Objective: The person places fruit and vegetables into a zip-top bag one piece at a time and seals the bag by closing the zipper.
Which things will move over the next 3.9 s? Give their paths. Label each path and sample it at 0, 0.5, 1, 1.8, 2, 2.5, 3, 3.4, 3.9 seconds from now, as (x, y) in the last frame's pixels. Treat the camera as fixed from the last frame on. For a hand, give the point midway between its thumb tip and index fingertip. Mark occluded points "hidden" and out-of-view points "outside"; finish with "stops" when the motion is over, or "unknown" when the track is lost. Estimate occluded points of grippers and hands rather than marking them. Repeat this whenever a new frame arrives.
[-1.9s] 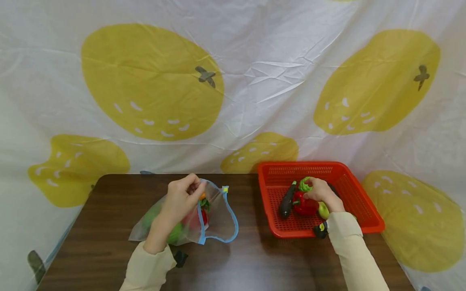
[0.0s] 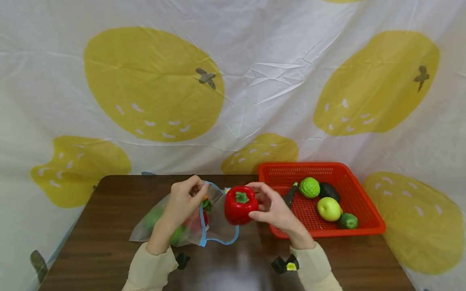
red bell pepper: (241, 205) (200, 216) (194, 220) (183, 228) stops
dark eggplant: (289, 198) (289, 198) (289, 198) (289, 198) (289, 198) (289, 198) (289, 198) (284, 202) (281, 176)
right hand: (242, 195) (198, 208) (180, 215) (250, 190) (273, 177) (286, 172) (282, 192) (280, 196) (277, 174)

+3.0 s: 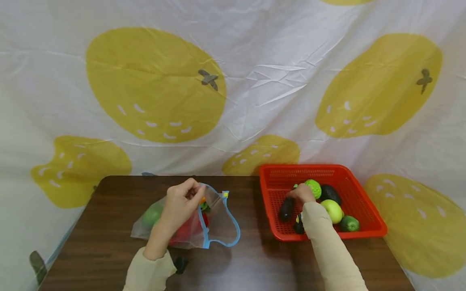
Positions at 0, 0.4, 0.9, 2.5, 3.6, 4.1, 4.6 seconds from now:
dark eggplant: (288, 206) (288, 206) (286, 180) hidden (202, 217) stops
right hand: (283, 193) (281, 197) (279, 176) unknown

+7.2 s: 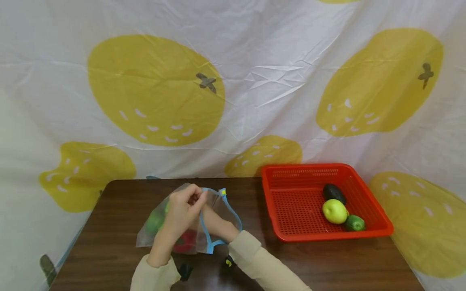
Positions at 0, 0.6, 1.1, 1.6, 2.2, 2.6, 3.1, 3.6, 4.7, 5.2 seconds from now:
yellow-green apple: (335, 211) (335, 211) (335, 211) (335, 211) (331, 208) (332, 205) (312, 184) (237, 205) (209, 217) (209, 219)

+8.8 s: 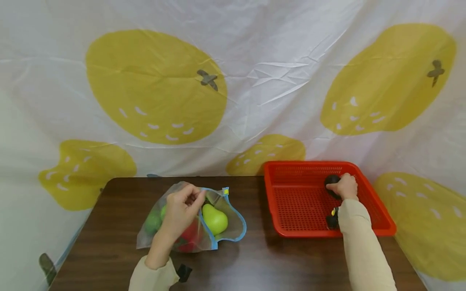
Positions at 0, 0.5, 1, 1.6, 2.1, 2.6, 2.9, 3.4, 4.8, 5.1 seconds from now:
dark avocado: (333, 185) (302, 166) (232, 206) (212, 213) (205, 210) stops
short green cucumber: hidden (357, 223) (357, 223) (357, 223) (357, 223) (357, 223) (357, 223) hidden (349, 211) (338, 204)
right hand: (322, 180) (297, 162) (234, 198) (202, 203) (206, 207) (266, 200) (297, 191) (325, 195) (335, 207) (326, 199)

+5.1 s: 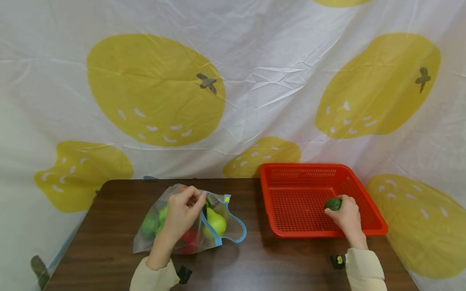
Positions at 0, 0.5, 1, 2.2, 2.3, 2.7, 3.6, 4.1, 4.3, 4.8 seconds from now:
red bell pepper: (189, 239) (189, 239) (189, 239) (189, 239) (189, 239) (189, 239) (189, 239) (169, 241) (186, 227) (187, 225)
small light green cabbage: (165, 216) (165, 216) (165, 216) (165, 216) (165, 216) hidden hidden hidden hidden (185, 212)
yellow-green apple: (215, 224) (215, 224) (215, 224) (215, 224) (215, 224) (215, 224) (215, 224) (208, 229) (206, 231) (208, 225)
dark avocado: (204, 209) (204, 209) (204, 209) (204, 209) (204, 209) (204, 209) (204, 209) (195, 212) (196, 214) (203, 208)
short green cucumber: (333, 205) (300, 200) (237, 215) (198, 232) (197, 232) (194, 236) (194, 236) (186, 239) (186, 240) (184, 236)
left hand: (201, 195) (202, 194) (203, 195) (199, 198) (198, 197) (194, 196) (195, 196) (187, 193) (183, 191) (170, 214)
right hand: (321, 200) (289, 195) (234, 209) (190, 222) (192, 220) (222, 200) (216, 201) (220, 201) (222, 197) (226, 185)

